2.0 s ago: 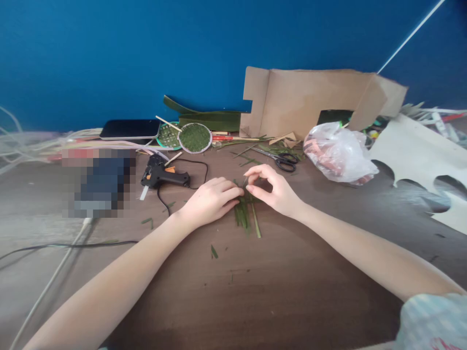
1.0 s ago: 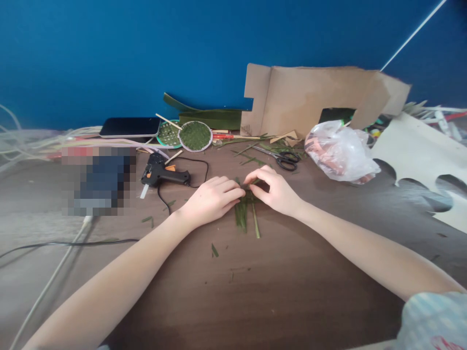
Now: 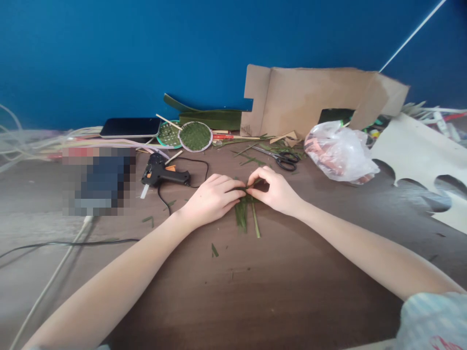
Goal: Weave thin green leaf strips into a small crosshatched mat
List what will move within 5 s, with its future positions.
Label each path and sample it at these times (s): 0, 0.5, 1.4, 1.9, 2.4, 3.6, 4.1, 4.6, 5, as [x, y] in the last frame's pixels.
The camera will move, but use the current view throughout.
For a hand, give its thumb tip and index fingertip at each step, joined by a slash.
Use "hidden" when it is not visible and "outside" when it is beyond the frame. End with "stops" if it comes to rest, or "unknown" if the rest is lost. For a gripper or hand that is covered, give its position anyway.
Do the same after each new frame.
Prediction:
left hand: [239, 198]/[243, 196] [239, 198]/[242, 196] [235, 198]/[236, 187] [236, 197]/[236, 192] [235, 198]/[237, 193] [240, 197]/[244, 195] [242, 199]/[247, 198] [242, 200]/[257, 195] [241, 199]/[250, 195]
right hand: [250, 190]/[251, 188] [252, 189]/[251, 185] [248, 191]/[252, 188] [249, 191]/[254, 189] [249, 193]/[253, 189] [253, 181]/[255, 181] [252, 181]/[255, 181] [246, 182]/[253, 189] [255, 185]/[255, 184]

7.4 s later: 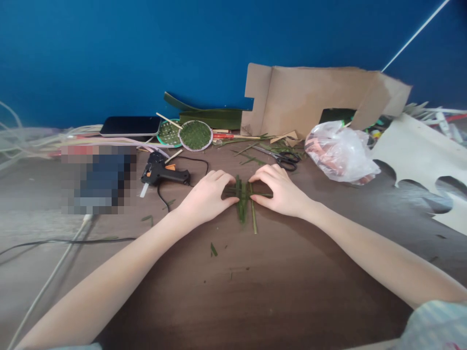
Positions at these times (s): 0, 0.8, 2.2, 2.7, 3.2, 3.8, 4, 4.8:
left hand: [235, 198]/[234, 187] [231, 196]/[233, 192] [231, 198]/[231, 192] [232, 197]/[232, 193] [231, 193]/[233, 192] [231, 196]/[233, 195] stops
right hand: [252, 196]/[251, 185] [246, 200]/[254, 191] [245, 201]/[245, 192] [245, 202]/[246, 193] [247, 196]/[245, 192] [249, 195]/[250, 194] stops

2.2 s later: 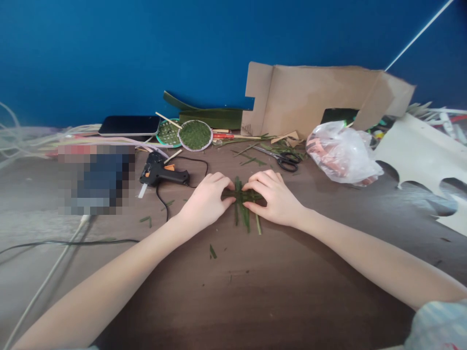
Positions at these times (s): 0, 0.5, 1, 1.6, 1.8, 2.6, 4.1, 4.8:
left hand: [231, 199]/[231, 193] [231, 199]/[232, 194] [231, 194]/[232, 193] [231, 197]/[233, 196] [232, 198]/[233, 198] [230, 197]/[233, 198] [223, 192]/[226, 197] [223, 191]/[227, 196]

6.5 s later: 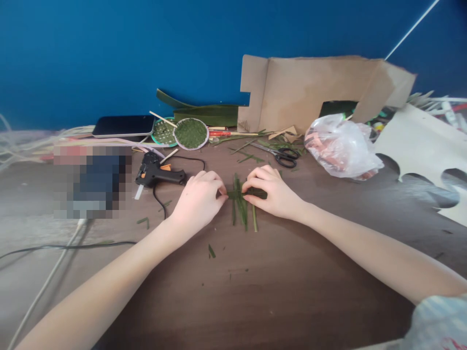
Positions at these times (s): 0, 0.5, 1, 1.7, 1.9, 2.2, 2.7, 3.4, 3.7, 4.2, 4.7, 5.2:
left hand: [223, 195]/[223, 199] [223, 194]/[223, 197] [222, 193]/[221, 198] [215, 190]/[218, 195] [219, 194]/[222, 197] [223, 195]/[225, 200] [224, 195]/[226, 199] [223, 196]/[225, 199] [221, 195]/[222, 199] [225, 192]/[227, 194] [228, 197]/[229, 191] [230, 198]/[231, 193]
right hand: [245, 196]/[245, 195] [245, 196]/[235, 192] [245, 195]/[233, 194] [245, 195]/[234, 194] [245, 195]/[234, 194] [245, 195]/[235, 194] [245, 195]/[235, 194] [245, 195]/[235, 194] [245, 196]/[234, 194] [246, 195]/[234, 194] [245, 199]/[245, 191] [243, 200]/[244, 192]

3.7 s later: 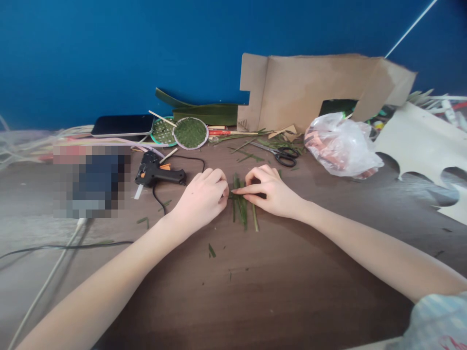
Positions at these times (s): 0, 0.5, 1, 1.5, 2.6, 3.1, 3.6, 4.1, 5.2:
left hand: [221, 194]/[222, 198] [225, 191]/[226, 194] [228, 196]/[229, 191] stops
right hand: [245, 195]/[234, 194] [246, 194]/[234, 193] [245, 198]/[244, 191] [243, 200]/[243, 192] [243, 198]/[242, 191] [244, 196]/[240, 194] [244, 196]/[238, 194] [243, 196]/[238, 191] [251, 187]/[248, 188]

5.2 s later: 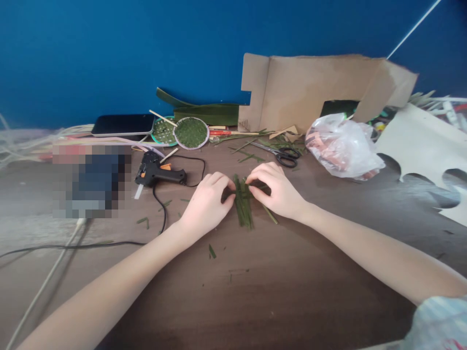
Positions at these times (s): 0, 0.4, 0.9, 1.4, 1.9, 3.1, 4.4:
right hand: [251, 187]/[249, 188] [250, 193]/[251, 193] [251, 200]/[247, 188] [248, 194]/[251, 188] [244, 199]/[245, 188] [245, 197]/[245, 188] [245, 197]/[240, 191]

